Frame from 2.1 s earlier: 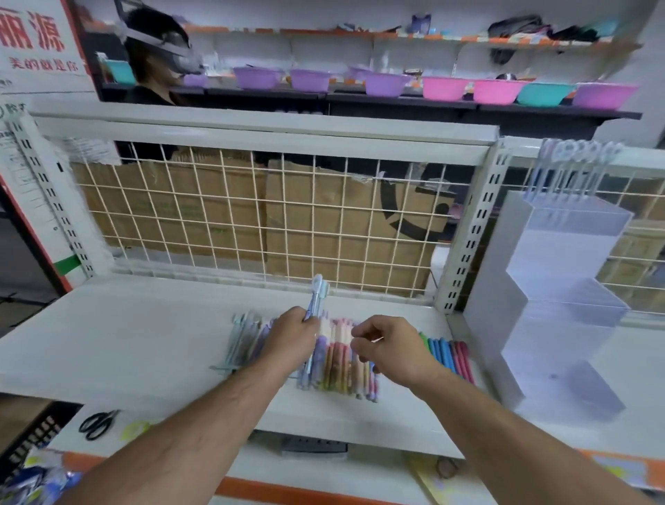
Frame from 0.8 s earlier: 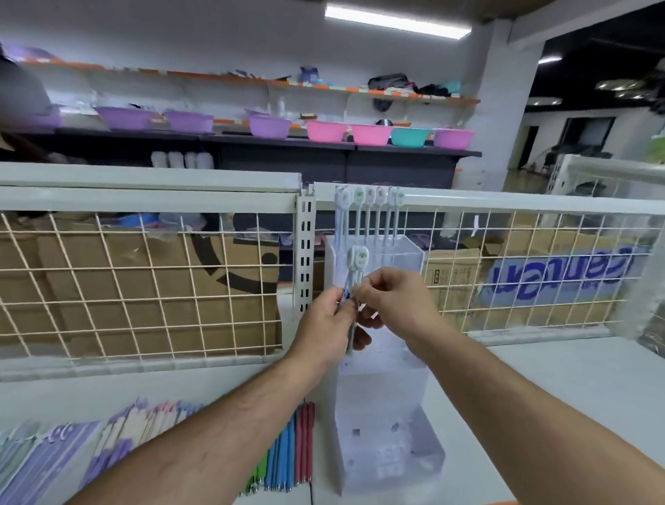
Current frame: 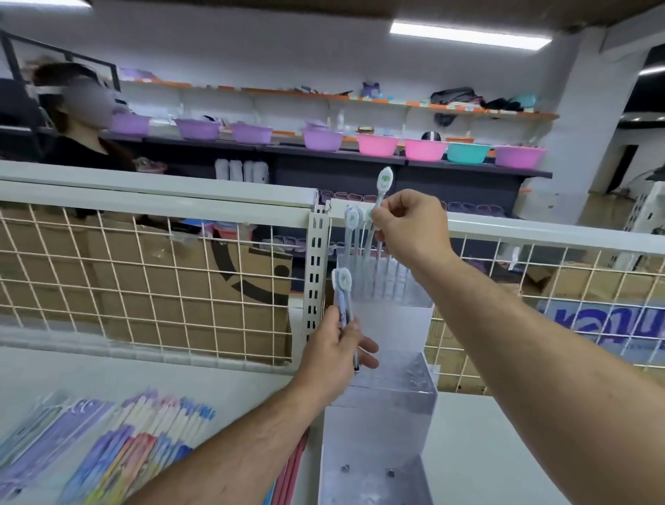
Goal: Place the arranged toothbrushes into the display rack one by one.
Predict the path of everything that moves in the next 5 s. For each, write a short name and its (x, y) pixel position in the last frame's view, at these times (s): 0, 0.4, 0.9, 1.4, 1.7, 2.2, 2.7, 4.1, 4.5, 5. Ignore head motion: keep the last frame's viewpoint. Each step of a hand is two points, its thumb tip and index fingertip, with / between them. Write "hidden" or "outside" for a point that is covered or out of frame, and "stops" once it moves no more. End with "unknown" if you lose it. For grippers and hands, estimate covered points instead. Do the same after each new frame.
pale green toothbrush: (376, 211) (362, 234) (360, 247) stops
white-headed grey toothbrush: (348, 310) (348, 311) (351, 311) (356, 305) (359, 307) (387, 215) (373, 242) (370, 250) stops
lavender-blue toothbrush: (342, 310) (340, 308) (342, 308) (344, 306) (349, 307) (346, 309) (348, 308) (389, 253) (400, 220) (387, 245)
left hand: (354, 319)/(360, 323) (355, 318)/(361, 323) (357, 319)/(362, 328) (358, 319)/(365, 324) (356, 319)/(369, 319) (352, 319)/(362, 332) (353, 320)/(361, 335) (380, 354)/(381, 335) (381, 372)/(380, 348) (380, 370)/(380, 348)
right hand: (377, 208)/(377, 216) (365, 227)/(364, 235) (360, 241)/(362, 251) (355, 294)/(364, 304) (358, 306)/(364, 311) (396, 206)/(394, 210) (377, 232)/(375, 237) (391, 238)/(394, 249) (399, 207)/(398, 216) (383, 232)/(385, 240)

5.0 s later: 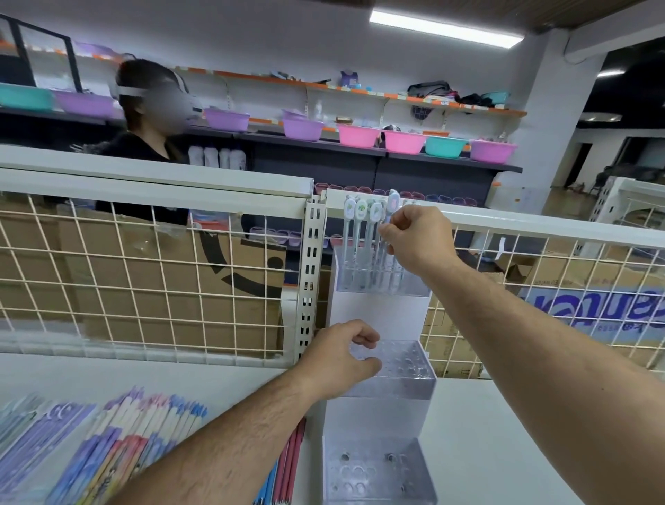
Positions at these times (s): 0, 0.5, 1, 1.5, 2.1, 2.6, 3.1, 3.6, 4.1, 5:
mint green toothbrush: hidden hidden hidden hidden hidden hidden hidden hidden outside (15, 408)
mint green toothbrush: hidden hidden hidden hidden hidden hidden hidden hidden outside (6, 420)
left hand: (381, 359)/(380, 338) (382, 357)/(381, 344) (371, 373)/(375, 354) (317, 398)/(325, 378) (141, 481)/(159, 445) outside outside outside outside (13, 420)/(14, 426)
right hand: (382, 223)/(385, 230) (386, 245)/(387, 250) (387, 309)/(392, 297) (348, 371)/(352, 345) (166, 455)/(183, 420) outside/(6, 438) (7, 429)/(11, 415) (18, 415)/(20, 405) (31, 411)/(32, 404) (25, 415)/(25, 416)

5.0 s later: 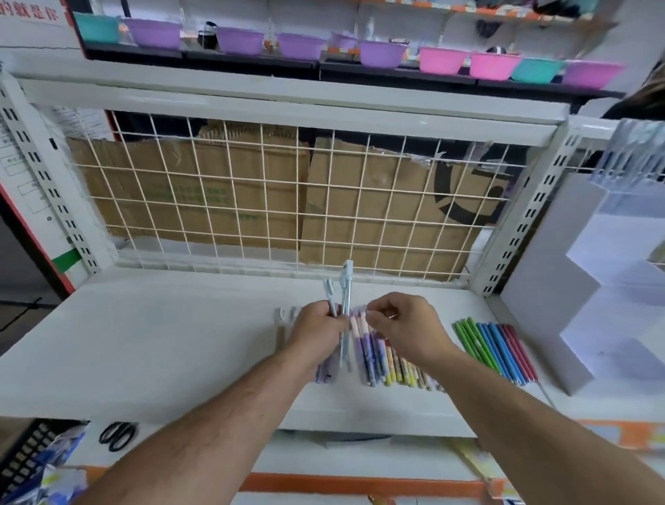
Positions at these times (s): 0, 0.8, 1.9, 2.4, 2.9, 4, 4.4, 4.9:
mint green toothbrush: (346, 307) (641, 330) outside outside (649, 169) (658, 164) stops
mint green toothbrush: (343, 315) (624, 343) (655, 206) (633, 216) (636, 218) outside outside (663, 169)
pale green toothbrush: (334, 318) (632, 351) (664, 220) (642, 229) (642, 232) (648, 231) stops
left hand: (347, 316)/(353, 320) (631, 340)/(642, 348) (659, 210)/outside (633, 225)/(642, 225) (635, 228)/(645, 230) (642, 223)/(652, 227) stops
right hand: (370, 311)/(369, 312) (633, 331)/(654, 341) outside outside (644, 169)/(653, 174) outside outside (660, 164)/outside

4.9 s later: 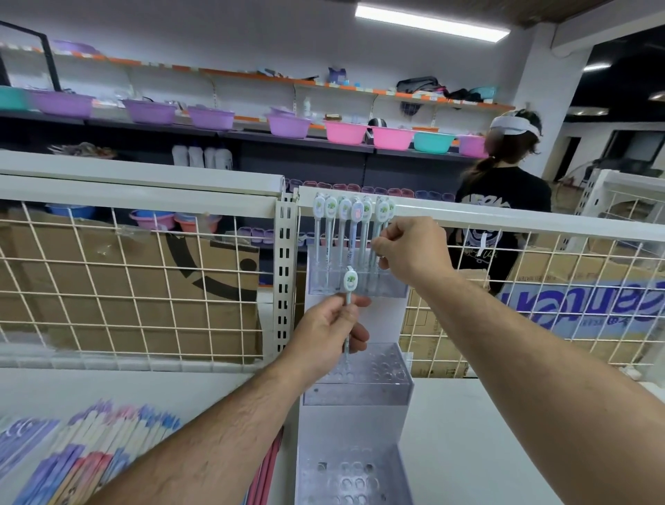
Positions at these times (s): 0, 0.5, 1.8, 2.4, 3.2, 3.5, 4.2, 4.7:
pale green toothbrush: (348, 312) (349, 313) (398, 207) (388, 243) (385, 242) (385, 242) hidden hidden
left hand: (352, 304)/(368, 302) (354, 304)/(369, 311) (372, 361)/(370, 340) (372, 361)/(371, 340) (368, 362)/(369, 344) (336, 386)/(340, 365) outside/(139, 504) outside
right hand: (374, 237)/(381, 247) (374, 256)/(380, 266) (399, 194)/(401, 202) (387, 232)/(391, 245) (379, 313)/(391, 301) (361, 368)/(371, 344) outside outside

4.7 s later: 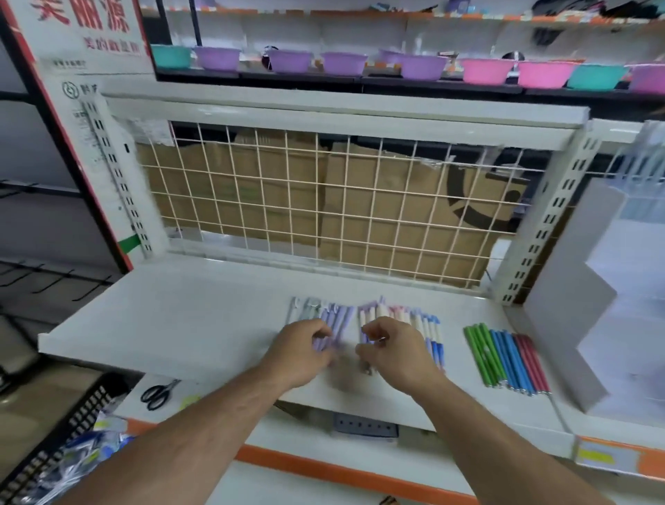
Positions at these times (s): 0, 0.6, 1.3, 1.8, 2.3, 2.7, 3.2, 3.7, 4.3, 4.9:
yellow-green-headed toothbrush: hidden (300, 323) (290, 319) (292, 301) (364, 308) (489, 333) (618, 316) (655, 237) outside (654, 172)
white-headed grey toothbrush: hidden (295, 322) (286, 322) (288, 304) (356, 309) (474, 330) (598, 319) (631, 245) (615, 226) (616, 224)
light blue toothbrush: hidden (295, 317) (291, 315) (286, 292) (352, 302) (472, 320) (594, 313) (625, 237) (608, 219) (609, 218)
left hand: (332, 350)/(332, 338) (292, 330)/(286, 315) (283, 344)/(285, 332) (284, 306)/(283, 311) (358, 323)/(366, 331) (470, 346)/(489, 353) (587, 349)/(617, 365) (633, 268)/(657, 271) (620, 242)/(634, 243) (619, 241)/(630, 247)
right hand: (358, 348)/(363, 335) (328, 338)/(324, 332) (330, 336)/(328, 344) (332, 338)/(329, 341) (379, 319)/(374, 326) (485, 337)/(495, 348) (599, 320)/(606, 332) (642, 238)/(655, 247) outside (645, 164)/(649, 175)

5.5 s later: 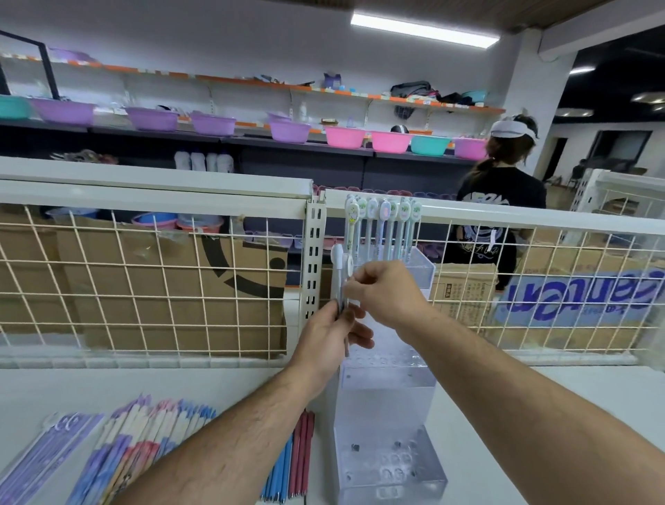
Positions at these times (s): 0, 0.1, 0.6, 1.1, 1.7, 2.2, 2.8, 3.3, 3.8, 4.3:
white-headed grey toothbrush: (348, 293) (351, 290) (381, 211) (369, 238) stops
light blue toothbrush: (339, 289) (340, 291) (344, 291) (345, 290) (354, 290) (365, 295) (406, 203) (380, 235) (380, 246) (378, 245)
left hand: (348, 307)/(362, 317) (347, 308)/(364, 320) (346, 308)/(362, 322) (346, 308)/(362, 323) (357, 309)/(369, 328) (374, 314)/(377, 331) (376, 347)/(379, 341) stops
right hand: (350, 286)/(354, 295) (350, 274)/(355, 283) (386, 192)/(386, 200) (366, 217)/(366, 226) (364, 274)/(368, 284) (366, 296)/(372, 299) (405, 200)/(408, 205) (380, 228)/(380, 234) (381, 239)/(378, 249) (383, 248)/(384, 249)

